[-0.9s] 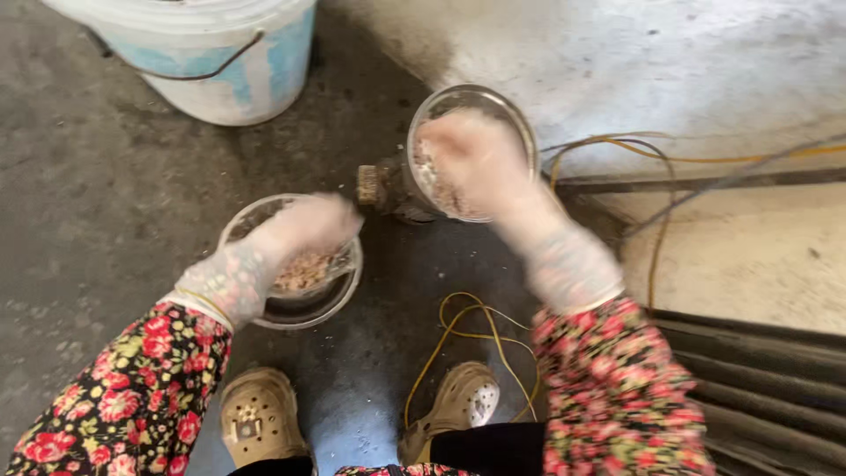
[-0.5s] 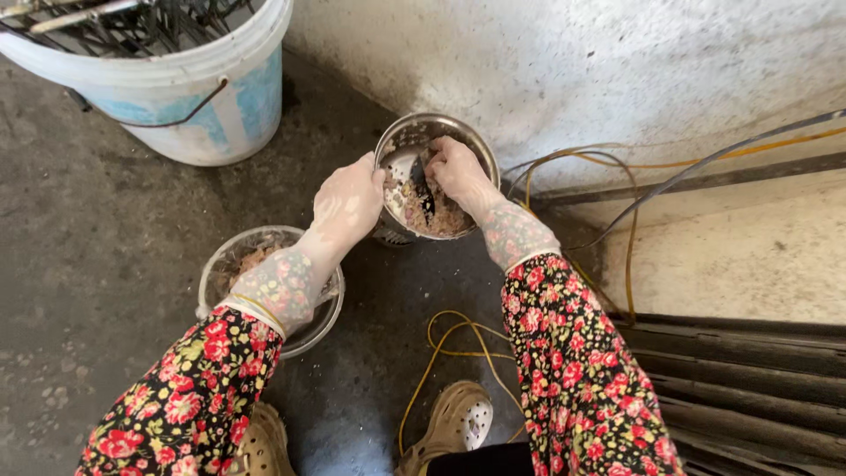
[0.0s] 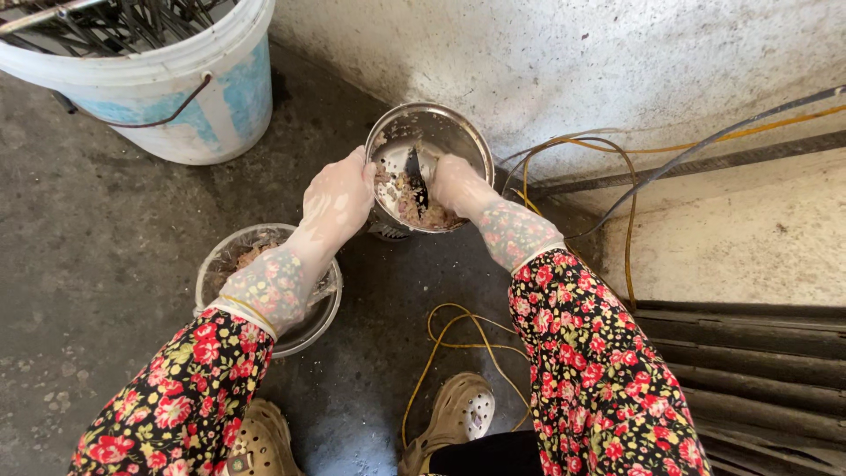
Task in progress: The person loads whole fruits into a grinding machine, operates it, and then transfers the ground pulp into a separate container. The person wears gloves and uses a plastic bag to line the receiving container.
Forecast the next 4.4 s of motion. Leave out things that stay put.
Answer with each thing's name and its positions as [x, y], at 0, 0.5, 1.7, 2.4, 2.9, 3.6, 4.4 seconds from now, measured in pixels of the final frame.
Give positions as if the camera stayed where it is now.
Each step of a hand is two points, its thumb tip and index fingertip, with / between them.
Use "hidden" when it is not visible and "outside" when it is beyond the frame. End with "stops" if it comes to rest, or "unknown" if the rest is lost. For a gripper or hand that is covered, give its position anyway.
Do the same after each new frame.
pinkish ground fruit pulp: [423, 205] [415, 201] [414, 200] [410, 209] [423, 210] [401, 212] [421, 218]
left hand: [372, 166]/[365, 161] [374, 166]/[364, 150] [375, 165]/[366, 152] [373, 161]/[370, 159] [369, 162]/[370, 173] [370, 162]/[378, 168] [370, 169]/[373, 180]
right hand: [436, 189]/[437, 185] [413, 182]/[418, 175] [413, 162]/[421, 157] [395, 165]/[379, 167] [423, 155]/[429, 161] [396, 166]/[401, 158] [434, 195]/[434, 196]

